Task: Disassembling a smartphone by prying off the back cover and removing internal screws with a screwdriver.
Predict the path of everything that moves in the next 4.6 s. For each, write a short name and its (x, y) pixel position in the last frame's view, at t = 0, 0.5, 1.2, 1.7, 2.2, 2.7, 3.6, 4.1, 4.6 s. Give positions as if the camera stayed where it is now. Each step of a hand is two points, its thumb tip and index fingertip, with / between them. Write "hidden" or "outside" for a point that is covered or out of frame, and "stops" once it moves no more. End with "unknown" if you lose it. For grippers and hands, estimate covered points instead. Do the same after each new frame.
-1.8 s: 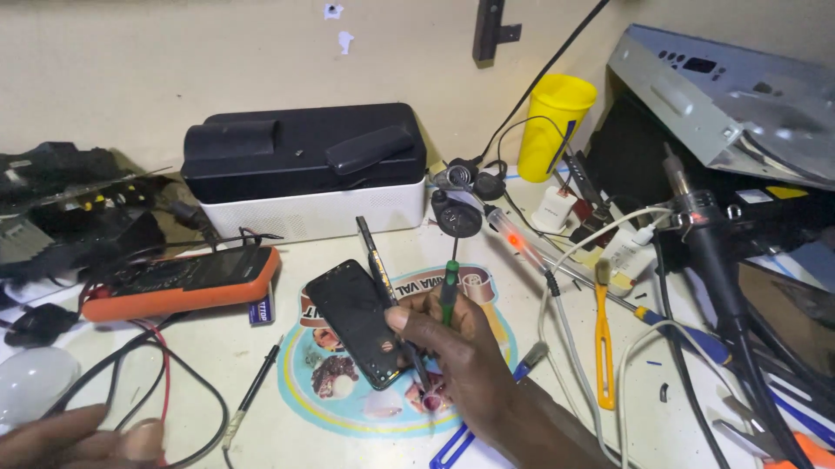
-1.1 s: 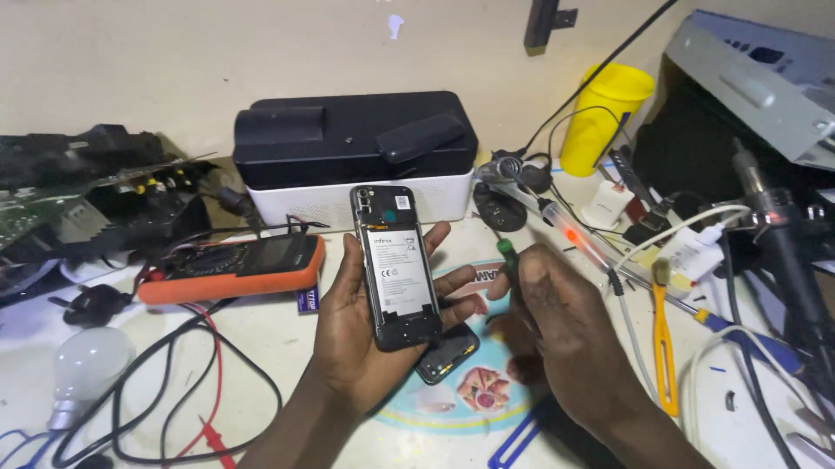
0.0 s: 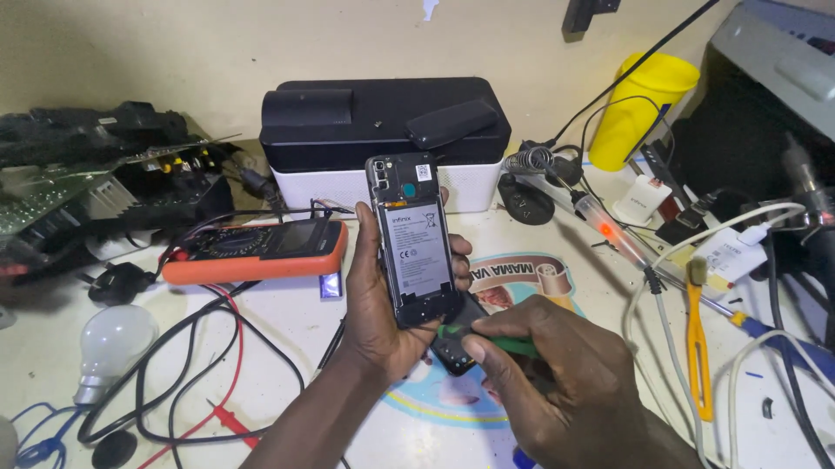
opened smartphone with exposed battery: (412, 240) (409, 238) (412, 235) (409, 235) (405, 235) (404, 235) (376, 246) (374, 252) (393, 267)
green-handled screwdriver: (493, 343) (488, 338) (500, 329) (501, 324) (500, 313) (500, 319) (513, 293) (511, 281) (548, 256)
small black inner phone cover plate: (427, 309) (424, 305) (427, 303) (426, 302) (423, 303) (422, 303) (404, 309) (399, 320) (407, 338)
left hand: (360, 208)/(448, 201) (358, 209)/(438, 199) (365, 208)/(441, 221) (364, 208)/(441, 228) (361, 208)/(437, 228) (361, 210)/(435, 232) (335, 211)/(414, 209) (323, 207)/(422, 212) (356, 222)/(433, 239)
right hand: (475, 345)/(483, 329) (473, 352)/(469, 328) (471, 356)/(475, 304) (492, 336)/(475, 312) (486, 334)/(491, 308) (486, 333)/(484, 310) (506, 297)/(516, 286) (521, 285)/(511, 287) (566, 254)/(553, 249)

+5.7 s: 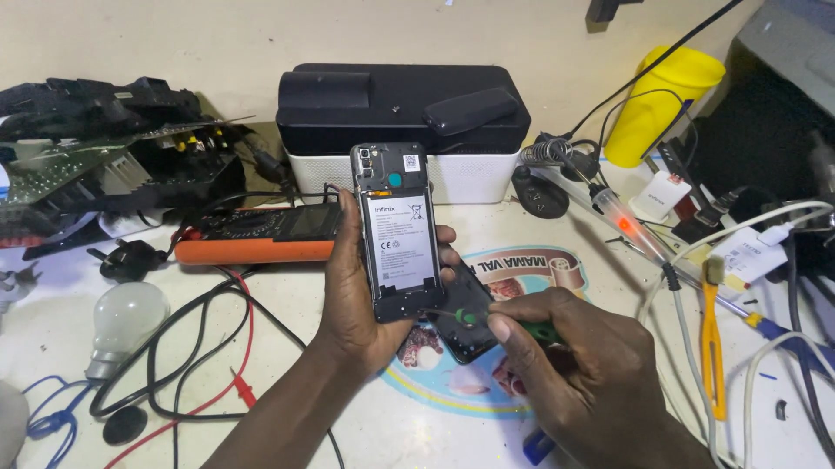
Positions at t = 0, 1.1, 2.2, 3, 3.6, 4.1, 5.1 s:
opened smartphone with exposed battery: (398, 233) (411, 232) (412, 233) (396, 232) (416, 241) (420, 247) (408, 240)
green-handled screwdriver: (509, 327) (507, 317) (507, 310) (558, 286) (570, 276) (588, 263) (531, 319)
small black inner phone cover plate: (408, 305) (419, 303) (422, 303) (410, 301) (415, 317) (416, 322) (416, 311)
left hand: (340, 195)/(431, 204) (360, 202)/(440, 204) (360, 202)/(440, 204) (342, 199)/(429, 198) (366, 194)/(465, 219) (373, 199)/(467, 225) (356, 201)/(450, 212)
right hand: (502, 326)/(500, 311) (506, 340)/(483, 309) (511, 322)/(498, 297) (543, 291)/(551, 286) (560, 271)/(565, 269) (582, 261)/(585, 258) (513, 318)/(520, 310)

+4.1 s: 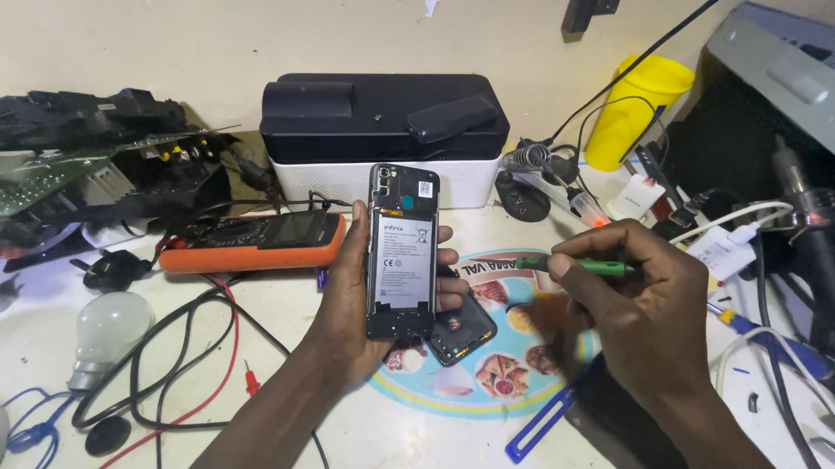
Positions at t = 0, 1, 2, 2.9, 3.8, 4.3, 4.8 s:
opened smartphone with exposed battery: (402, 251) (390, 246) (392, 242) (396, 234) (384, 240) (404, 249) (395, 249)
green-handled screwdriver: (564, 264) (508, 320) (496, 314) (499, 300) (560, 279) (552, 277) (533, 297)
small black inner phone cover plate: (399, 326) (399, 315) (405, 310) (417, 300) (395, 309) (410, 320) (406, 318)
left hand: (354, 206)/(448, 230) (337, 208)/(431, 217) (337, 211)/(430, 214) (338, 213)/(425, 205) (328, 208)/(426, 224) (350, 214)/(451, 234) (341, 213)/(441, 225)
right hand: (558, 262)/(561, 260) (491, 319)/(498, 311) (498, 337)/(479, 301) (513, 319)/(497, 294) (551, 269)/(559, 268) (548, 263)/(555, 266) (514, 298)/(526, 289)

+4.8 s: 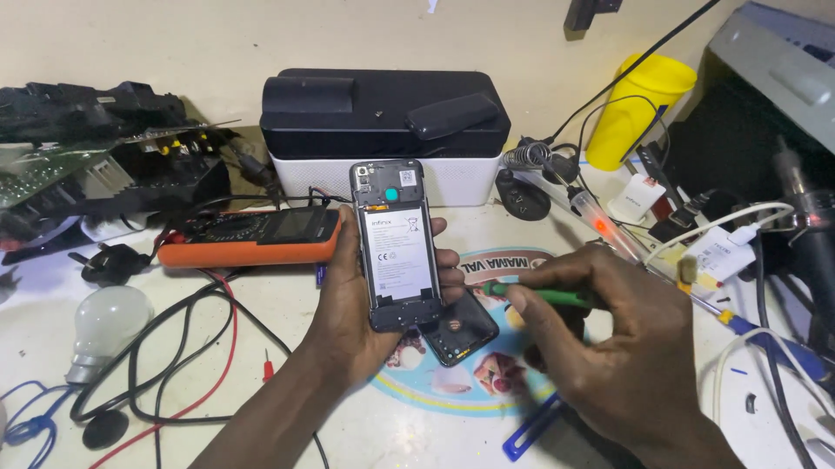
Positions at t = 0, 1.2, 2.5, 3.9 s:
green-handled screwdriver: (534, 294) (486, 305) (490, 300) (546, 278)
left hand: (342, 209)/(442, 222) (338, 214)/(435, 217) (328, 216)/(425, 214) (328, 206)/(435, 228)
right hand: (514, 295)/(526, 286) (492, 310)/(497, 304) (492, 310)/(491, 284) (531, 272)/(542, 268)

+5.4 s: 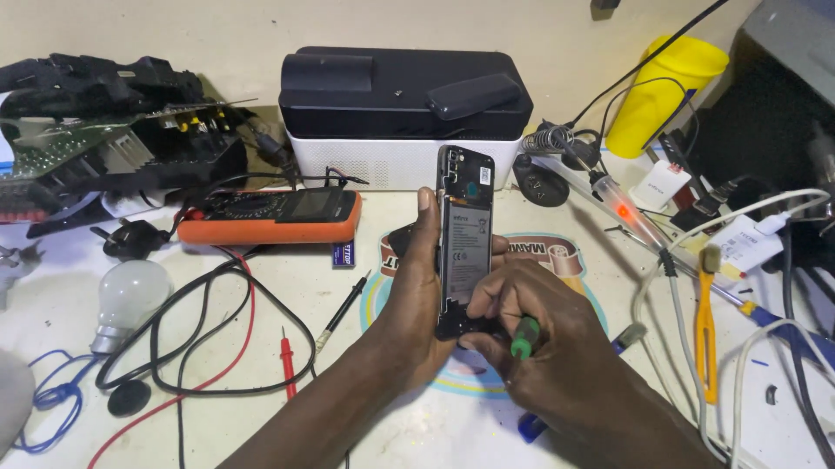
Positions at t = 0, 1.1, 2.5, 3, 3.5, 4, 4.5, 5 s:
opened smartphone with exposed battery: (466, 241) (483, 253) (491, 249) (480, 247) (409, 207) (403, 209) (406, 212) (413, 212)
green-handled screwdriver: (524, 340) (511, 350) (521, 359) (544, 349) (516, 276) (504, 299) stops
small black inner phone cover plate: (454, 323) (465, 338) hidden (473, 336) (425, 282) (423, 280) (425, 283) (429, 283)
left hand: (418, 196)/(509, 247) (444, 208)/(522, 269) (450, 212)/(530, 262) (436, 210)/(517, 251) (349, 176)/(464, 193) (342, 176)/(454, 192) (348, 179)/(455, 195) (364, 184)/(455, 202)
right hand: (456, 334)/(502, 333) (495, 346)/(498, 349) (470, 348)/(514, 354) (474, 343)/(534, 345) (523, 291)/(504, 252) (494, 307)/(493, 282) (494, 314)/(490, 287) (504, 308)/(496, 290)

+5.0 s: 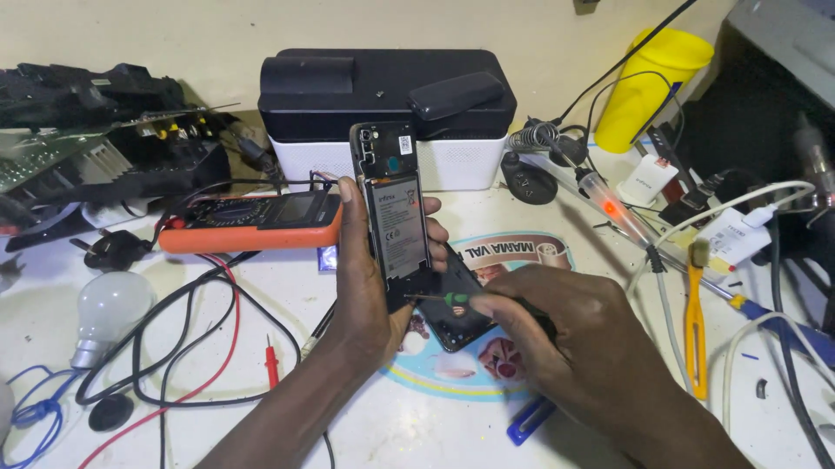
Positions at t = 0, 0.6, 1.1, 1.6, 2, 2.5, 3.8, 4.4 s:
opened smartphone with exposed battery: (393, 216) (393, 218) (394, 223) (388, 222) (407, 228) (414, 237) (448, 248) (423, 230)
green-handled screwdriver: (491, 305) (492, 298) (496, 291) (507, 287) (549, 255) (568, 247) (534, 367) (580, 347)
small black inner phone cover plate: (411, 288) (410, 289) (411, 291) (406, 293) (418, 301) (426, 307) (461, 333) (465, 304)
left hand: (340, 189)/(436, 205) (342, 194)/(432, 206) (343, 195)/(431, 209) (336, 195)/(425, 207) (355, 191)/(450, 215) (358, 195)/(457, 226) (408, 201)/(488, 250) (375, 185)/(477, 226)
right hand: (486, 312)/(478, 294) (489, 307)/(483, 286) (497, 304)/(490, 276) (501, 292)/(500, 280) (545, 246)/(551, 248) (568, 240)/(567, 240) (445, 344)/(499, 350) (473, 323)/(524, 336)

